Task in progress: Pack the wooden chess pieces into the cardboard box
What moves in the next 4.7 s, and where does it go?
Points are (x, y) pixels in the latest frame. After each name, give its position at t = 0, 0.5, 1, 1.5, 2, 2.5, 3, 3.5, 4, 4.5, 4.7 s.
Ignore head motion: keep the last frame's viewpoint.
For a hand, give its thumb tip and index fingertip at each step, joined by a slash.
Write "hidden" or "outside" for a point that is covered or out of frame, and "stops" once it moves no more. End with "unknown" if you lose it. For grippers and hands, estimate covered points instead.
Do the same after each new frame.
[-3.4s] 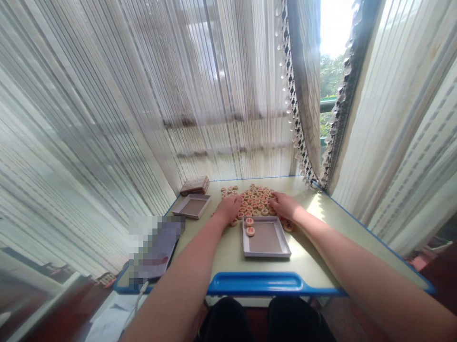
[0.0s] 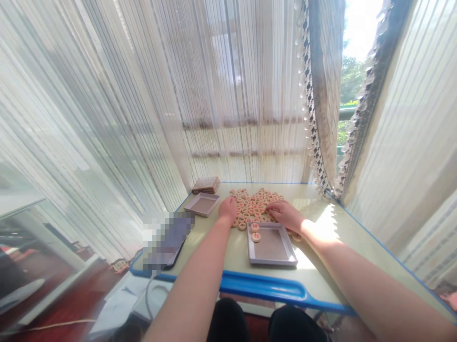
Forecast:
round wooden chess piece: hidden hidden hidden (264, 223) (268, 241) (264, 237) (257, 236) (260, 232) (257, 238) stops
right hand: (272, 209)/(265, 211) (271, 214)/(268, 216) (267, 217)/(267, 218) (265, 228)/(260, 221) (275, 251)/(270, 245) (268, 244)/(264, 239) (262, 242)/(258, 238) (265, 240)/(262, 235) (264, 242)/(259, 237) (260, 240)/(254, 237) (258, 240)/(254, 238)

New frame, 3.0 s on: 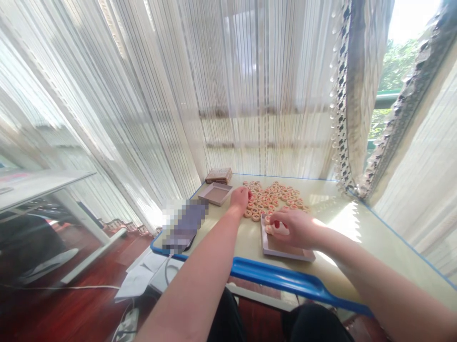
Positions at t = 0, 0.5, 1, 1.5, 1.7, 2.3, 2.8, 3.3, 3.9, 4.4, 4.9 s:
left hand: (247, 191)/(251, 195) (247, 191)/(251, 196) (247, 192)/(251, 196) (247, 192)/(252, 196) (248, 191)/(252, 196) (250, 190)/(252, 195) (252, 190)/(254, 194) (267, 199)/(274, 203) (268, 200)/(270, 205) (271, 198)/(269, 208) (270, 199)/(267, 203)
right hand: (276, 232)/(272, 228) (281, 230)/(277, 225) (279, 232)/(273, 227) (274, 230)/(267, 226) (272, 230)/(267, 228) (278, 214)/(272, 213) (287, 203)/(278, 202) (283, 199)/(278, 205) (282, 200)/(281, 210) stops

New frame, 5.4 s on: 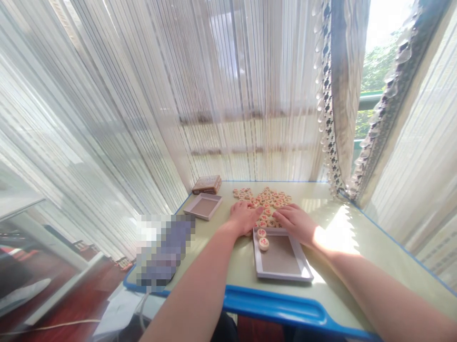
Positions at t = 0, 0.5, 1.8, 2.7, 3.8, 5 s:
round wooden chess piece: hidden hidden (275, 228) (278, 251) (268, 255) (265, 254)
left hand: (262, 207)/(258, 212) (265, 210)/(265, 211) (255, 217)/(258, 215) (256, 219)/(258, 221) stops
right hand: (274, 213)/(275, 223) (275, 213)/(273, 218) (276, 232)/(273, 229) (284, 256)/(279, 247) (271, 256)/(274, 253) (277, 250)/(270, 248)

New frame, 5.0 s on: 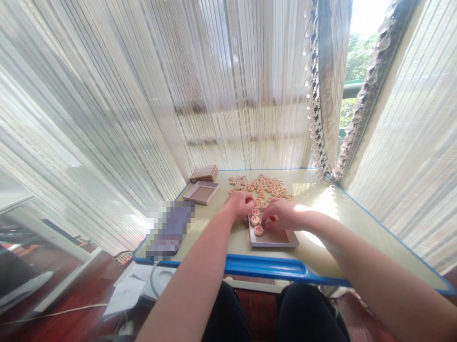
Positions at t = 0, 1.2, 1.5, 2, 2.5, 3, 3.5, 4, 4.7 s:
left hand: (251, 202)/(254, 204) (243, 194)/(249, 195) stops
right hand: (268, 226)/(263, 225) (268, 203)/(266, 205) (268, 203)/(266, 205) (273, 194)/(270, 192) (281, 192)/(275, 192) (278, 192)/(271, 191) (276, 194)/(270, 196) (276, 194)/(271, 194) (276, 194)/(272, 190)

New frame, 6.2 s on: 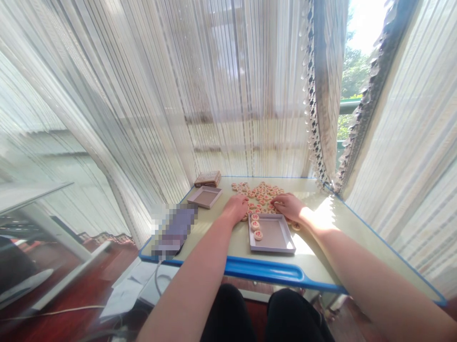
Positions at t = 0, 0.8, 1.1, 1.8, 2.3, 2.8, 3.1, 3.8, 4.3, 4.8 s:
round wooden chess piece: hidden hidden hidden hidden hidden hidden hidden (266, 218) (269, 226) (269, 231)

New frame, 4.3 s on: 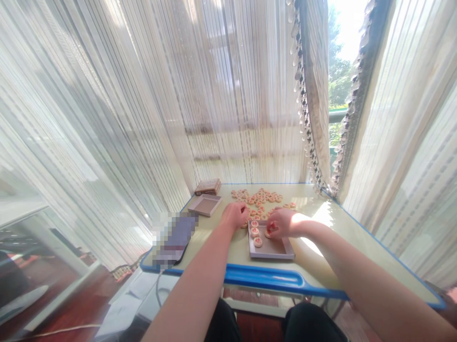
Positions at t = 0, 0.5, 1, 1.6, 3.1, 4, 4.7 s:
round wooden chess piece: (268, 233) (268, 238) (268, 239) (260, 238) (257, 240) stops
right hand: (270, 235)/(269, 233) (270, 238)/(271, 235) (269, 241)/(270, 237) (261, 245)/(264, 239) (268, 244)/(263, 249) (269, 236)/(264, 239) (270, 207)/(269, 212)

